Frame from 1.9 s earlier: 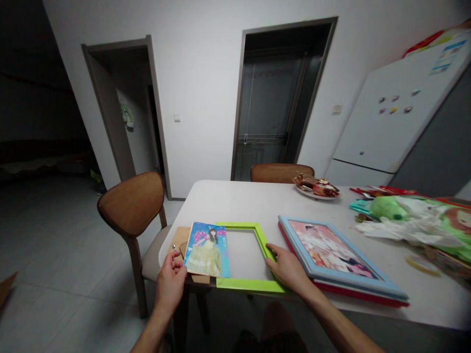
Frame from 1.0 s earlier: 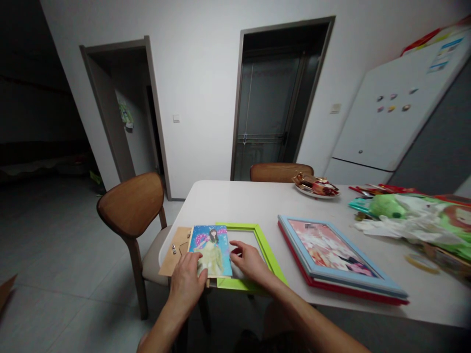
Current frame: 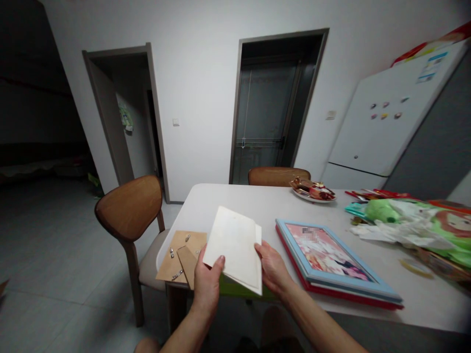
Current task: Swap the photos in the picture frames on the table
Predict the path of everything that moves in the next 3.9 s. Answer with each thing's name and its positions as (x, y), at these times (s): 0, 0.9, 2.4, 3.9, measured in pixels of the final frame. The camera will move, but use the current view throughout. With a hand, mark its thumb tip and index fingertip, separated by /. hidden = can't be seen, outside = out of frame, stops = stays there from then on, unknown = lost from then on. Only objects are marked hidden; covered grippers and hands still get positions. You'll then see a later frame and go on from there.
green picture frame: (239, 287) (239, 287) (239, 287) (237, 259)
photo of a woman in a yellow dress: (235, 248) (242, 253) (246, 240) hidden
brown backing board with stand: (183, 257) (183, 257) (221, 255) (237, 258)
left hand: (220, 254)/(213, 243) (228, 285)/(235, 278) (218, 283)/(218, 265) (229, 292)/(232, 275)
right hand: (252, 246)/(244, 237) (253, 244)/(250, 241) (247, 272)/(237, 262) (256, 253)/(250, 255)

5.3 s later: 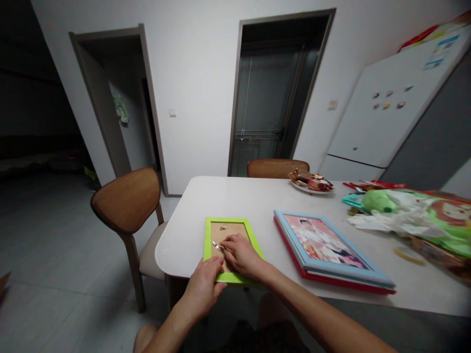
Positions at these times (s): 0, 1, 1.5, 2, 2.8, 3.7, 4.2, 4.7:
green picture frame: (233, 249) (232, 254) (235, 257) (277, 234) (350, 238) (243, 199) (235, 197) (235, 197)
photo of a woman in a yellow dress: hidden hidden hidden hidden (344, 235) (241, 199) (235, 198) (235, 198)
brown backing board with stand: (230, 243) (232, 256) (235, 256) (249, 230) hidden hidden hidden hidden
light blue picture frame with wedding photo: (325, 244) (325, 244) (325, 244) (325, 244) (325, 244) (242, 217) (251, 195) (251, 195)
red picture frame: (340, 283) (340, 283) (340, 283) (340, 283) (340, 283) (239, 225) (214, 218) (214, 218)
left hand: (221, 283)/(226, 261) (222, 295)/(227, 270) (229, 301)/(237, 273) (256, 264)/(251, 258) (312, 265)/(315, 249) (226, 215)/(223, 212) (214, 215)/(207, 206) (243, 211)/(223, 181)
right hand: (224, 250)/(219, 250) (225, 227)/(227, 230) (238, 225)/(236, 227) (249, 249)/(233, 250) (358, 238)/(348, 228) (254, 209)/(253, 208) (251, 205)/(254, 191) (245, 212)/(246, 180)

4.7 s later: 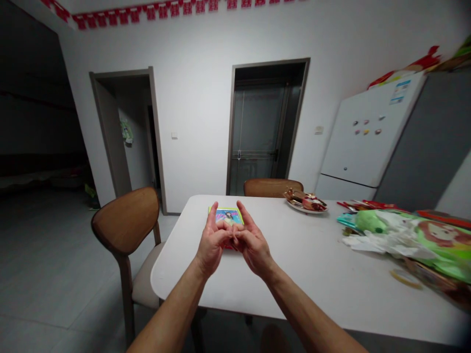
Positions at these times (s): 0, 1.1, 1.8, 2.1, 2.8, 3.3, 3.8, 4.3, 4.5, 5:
green picture frame: (227, 217) (226, 237) (243, 295) (245, 298) (240, 286) stops
photo of a woman in a yellow dress: (227, 218) (226, 236) hidden hidden hidden hidden hidden hidden hidden hidden
light blue picture frame with wedding photo: (237, 218) (237, 218) (237, 218) (237, 218) (228, 225) stops
left hand: (234, 232)/(217, 203) (220, 247)/(220, 246) unknown
right hand: (236, 233)/(238, 203) (226, 262)/(223, 252) (267, 281)/(254, 269) (265, 281)/(252, 271) (241, 241)/(241, 237) (241, 263)/(238, 260) (233, 272)/(230, 269) (219, 270)/(220, 273) (229, 257)/(229, 260) (228, 259)/(225, 258)

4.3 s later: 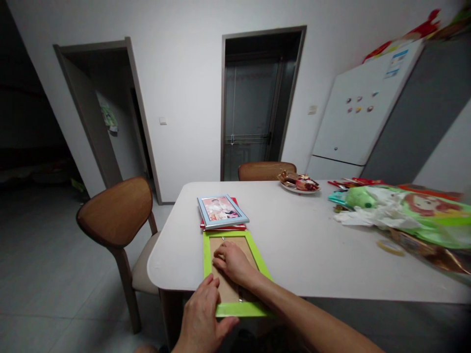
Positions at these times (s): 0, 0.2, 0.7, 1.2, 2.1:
brown backing board with stand: (234, 271) (234, 272) (233, 270) (234, 269) (232, 259)
left hand: (229, 320)/(224, 302) (231, 322)/(225, 300) (230, 319)/(225, 293) (230, 320)/(224, 288) (221, 283)/(215, 265)
right hand: (216, 256)/(217, 259) (226, 243)/(226, 245) (225, 244)/(222, 244) (241, 297)/(235, 294) (239, 269)/(230, 257)

